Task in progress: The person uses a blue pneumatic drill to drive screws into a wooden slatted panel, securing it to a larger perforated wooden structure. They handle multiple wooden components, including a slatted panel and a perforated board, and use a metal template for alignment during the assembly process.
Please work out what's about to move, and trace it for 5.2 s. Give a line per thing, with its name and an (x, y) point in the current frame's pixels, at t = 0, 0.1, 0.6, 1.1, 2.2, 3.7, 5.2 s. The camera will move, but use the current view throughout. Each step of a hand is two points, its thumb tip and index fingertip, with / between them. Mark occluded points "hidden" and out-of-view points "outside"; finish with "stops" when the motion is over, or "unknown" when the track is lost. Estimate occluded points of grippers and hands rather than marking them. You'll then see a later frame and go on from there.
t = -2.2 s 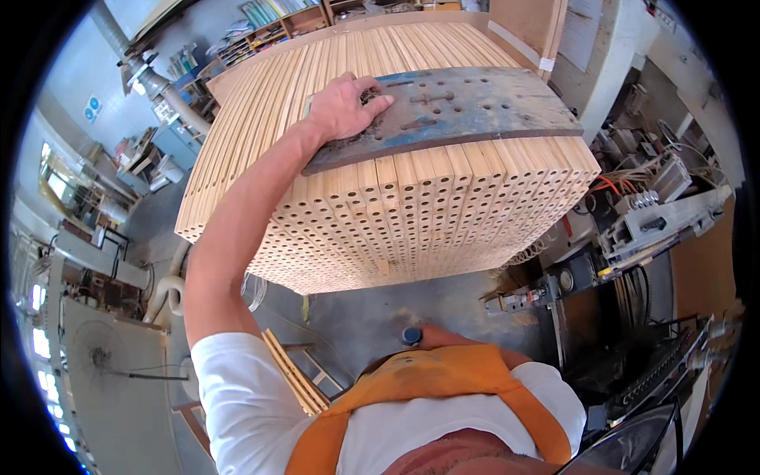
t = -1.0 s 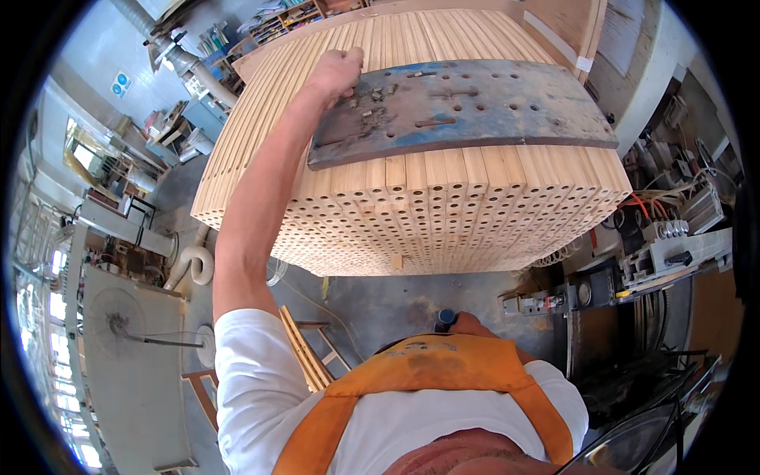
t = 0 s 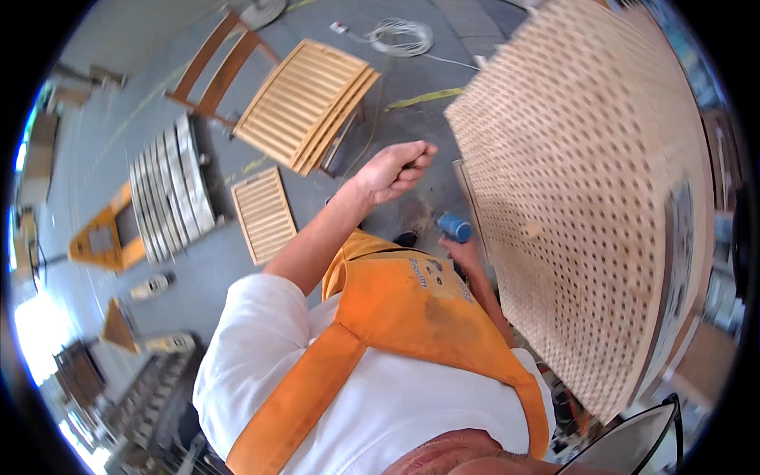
blue pneumatic drill: (454, 227) (455, 206) (362, 154) (350, 155) (317, 145) (347, 139) (328, 151)
stack of wooden slatted panels: (305, 104) (305, 104) (305, 104) (305, 104) (301, 128) (320, 125) (325, 124)
handful of small dark screws: (410, 164) (371, 176) (314, 180) (325, 171) hidden (334, 175) hidden
left hand: (421, 143)/(434, 154) (375, 156)/(387, 163) (309, 171)/(318, 171) (319, 163)/(328, 162) (315, 181)/(323, 177) (328, 167)/(336, 166) (324, 173)/(332, 178)
right hand: (441, 241)/(445, 239) (442, 218)/(445, 215) (356, 169)/(354, 164) (346, 164)/(347, 158) (319, 154)/(324, 147) (346, 154)/(350, 149) (330, 160)/(334, 152)

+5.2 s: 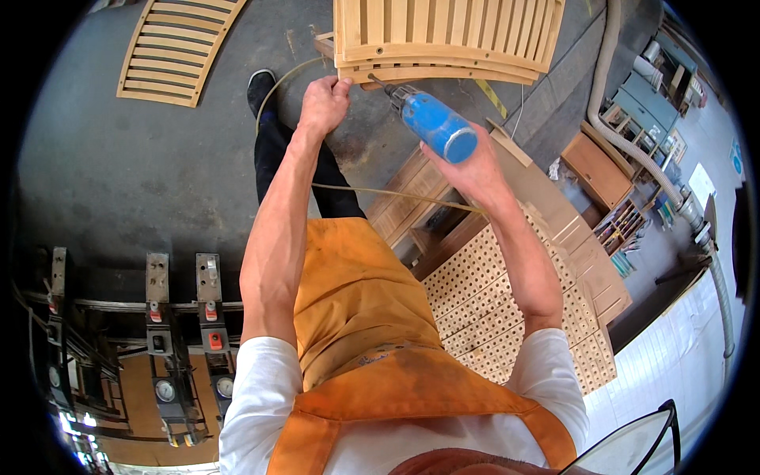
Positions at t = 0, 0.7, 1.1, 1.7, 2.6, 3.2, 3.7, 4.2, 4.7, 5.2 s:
blue pneumatic drill: (435, 123) (446, 180) (530, 170) (504, 122) (519, 92) (517, 20) (581, 39) (554, 150) (490, 178) (460, 205)
stack of wooden slatted panels: (444, 33) (442, 24) outside outside (434, 36) (413, 35) (416, 29) (410, 29) (400, 40) (422, 9)
left hand: (349, 79)/(346, 92) (331, 71)/(337, 78) outside outside (319, 82)/(323, 83) (363, 143)/(363, 144) (379, 124)/(378, 139) (385, 75)/(383, 91) (372, 100)/(375, 108) (362, 120)/(372, 133)
right hand: (424, 147)/(438, 136) (437, 196)/(446, 175) (529, 164)/(523, 147) (502, 111)/(498, 102) (509, 91)/(506, 79) (506, 31)/(495, 15) (564, 51)/(552, 26) (542, 153)/(533, 132) (479, 183)/(470, 168) (442, 216)/(445, 193)

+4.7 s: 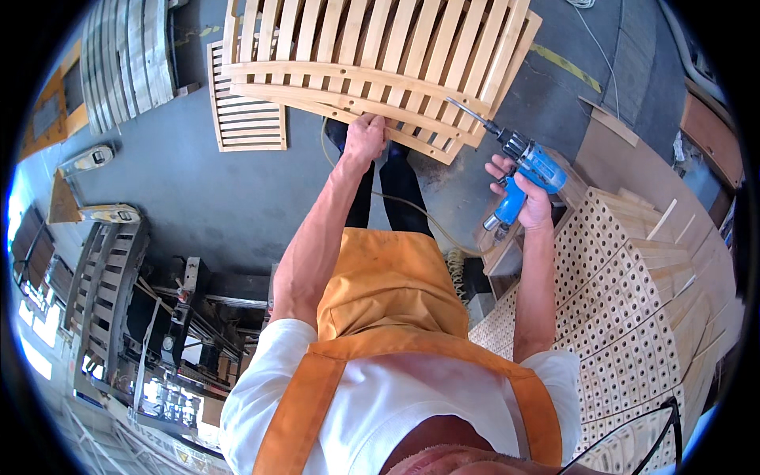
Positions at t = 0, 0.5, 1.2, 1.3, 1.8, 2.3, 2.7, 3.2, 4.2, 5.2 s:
blue pneumatic drill: (533, 166) (499, 205) (497, 207) (502, 204) (514, 211) (518, 207) (522, 216) (514, 230) (515, 172) (517, 167)
stack of wooden slatted panels: (378, 57) (379, 19) (379, 19) (379, 19) (379, 19) (379, 19) (379, 19) (379, 19) (367, 43) (363, 41)
handful of small dark screws: hidden hidden hidden hidden hidden (417, 150) (450, 127) (462, 144) hidden hidden
left hand: (382, 120)/(391, 124) (371, 141)/(387, 150) (415, 142)/(420, 151) (417, 145)/(421, 153) (440, 126)/(445, 131) (421, 127)/(431, 138) (447, 115)/(457, 122) (471, 129)/(473, 144) (450, 108)/(453, 118) (449, 111)/(454, 121)
right hand: (517, 175)/(507, 159) (477, 220)/(479, 193) (474, 220)/(476, 198) (477, 220)/(479, 196) (488, 221)/(490, 200) (492, 215)/(495, 194) (497, 223)/(501, 203) (495, 234)/(503, 221) (499, 185)/(513, 183) (502, 182)/(513, 181)

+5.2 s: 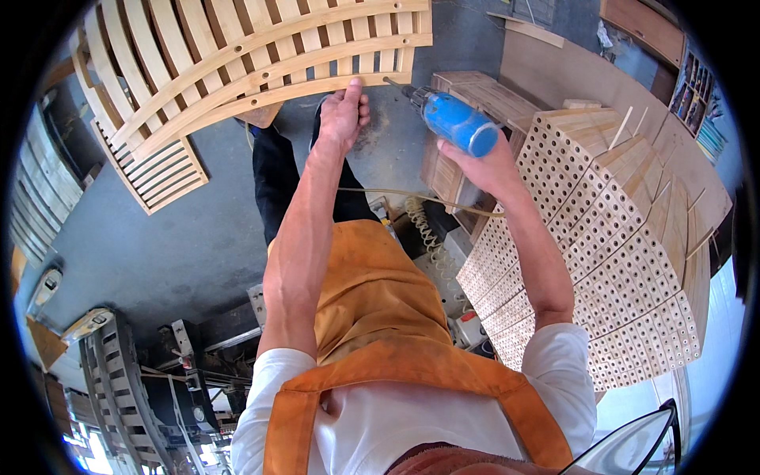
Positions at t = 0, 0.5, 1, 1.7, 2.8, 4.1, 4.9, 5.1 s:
blue pneumatic drill: (456, 122) (497, 138) (498, 142) (482, 122) (485, 84) (486, 83) (508, 92) (496, 65)
stack of wooden slatted panels: (237, 45) (238, 27) (238, 27) (238, 27) (236, 29) (239, 22) (245, 4) (245, 4)
handful of small dark screws: hidden (366, 106) (377, 80) (398, 66) hidden hidden (398, 28) (392, 29)
left hand: (358, 81)/(367, 90) (368, 86)/(383, 92) (373, 58)/(388, 66) (400, 44)/(416, 51) (379, 45)/(388, 56) (373, 59)/(383, 69) (394, 4)/(414, 15) (387, 9)/(405, 16)
right hand: (445, 145)/(455, 138) (471, 157)/(469, 138) (473, 159)/(469, 141) (460, 136)/(469, 127) (475, 104)/(485, 97) (473, 106)/(477, 95) (482, 109)/(489, 95) (475, 84)/(480, 74)

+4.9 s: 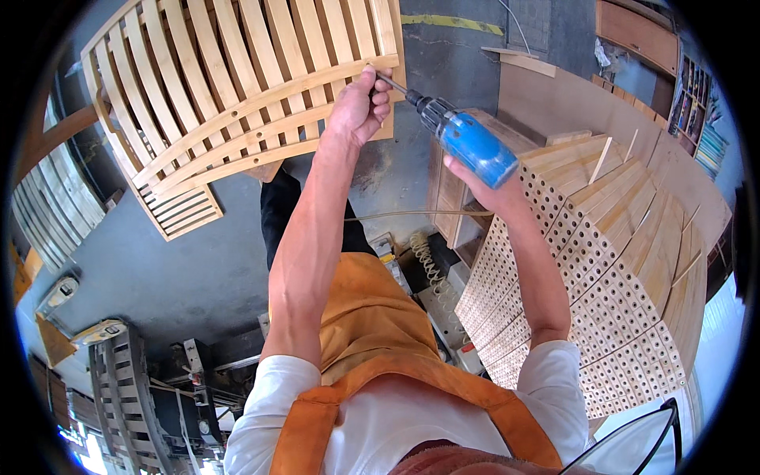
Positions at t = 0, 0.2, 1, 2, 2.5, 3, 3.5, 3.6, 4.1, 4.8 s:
blue pneumatic drill: (473, 145) (461, 120) (464, 100) (461, 95) (456, 97) (454, 97) (456, 92) (459, 90) (459, 114) (365, 147)
handful of small dark screws: (374, 90) (370, 91) hidden hidden hidden hidden hidden hidden hidden (250, 156)
left hand: (369, 67)/(388, 75) (365, 71)/(382, 76) (288, 60)/(295, 61) (289, 60)/(297, 62) (290, 58)/(296, 61) (289, 59)/(297, 60) (289, 58)/(295, 61) (295, 57)/(303, 64) (278, 89)/(297, 89) (238, 149)/(252, 143)
right hand: (447, 165)/(457, 149) (441, 142)/(447, 129) (438, 130)/(441, 120) (438, 123)/(441, 113) (436, 124)/(446, 107) (435, 124)/(445, 110) (433, 121)/(439, 107) (435, 119)/(439, 105) (425, 148)/(423, 133) (349, 191)/(339, 166)

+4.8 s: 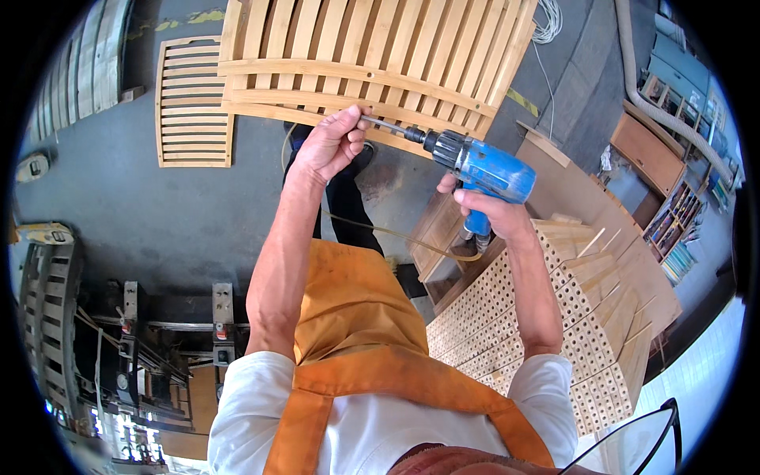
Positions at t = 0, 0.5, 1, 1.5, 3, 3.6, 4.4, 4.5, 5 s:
blue pneumatic drill: (487, 170) (461, 152) (448, 120) (446, 117) (465, 95) (484, 179) (446, 162) (443, 150) (436, 150)
handful of small dark screws: (360, 120) (374, 89) hidden hidden hidden (357, 132) hidden hidden hidden
left hand: (353, 107)/(368, 111) (372, 78)/(390, 82) (326, 40)/(328, 47) (329, 39)/(333, 49) (335, 49)/(340, 45) (353, 112)/(367, 125) (347, 102)/(356, 120) (338, 92)/(348, 112) (343, 89)/(349, 109)
right hand: (460, 195)/(453, 172) (439, 169)/(445, 153) (434, 146)/(447, 137) (433, 142)/(445, 129) (436, 128)/(438, 115) (456, 198)/(450, 182) (427, 182)/(439, 172) (426, 175)/(439, 165) (421, 175)/(438, 159)

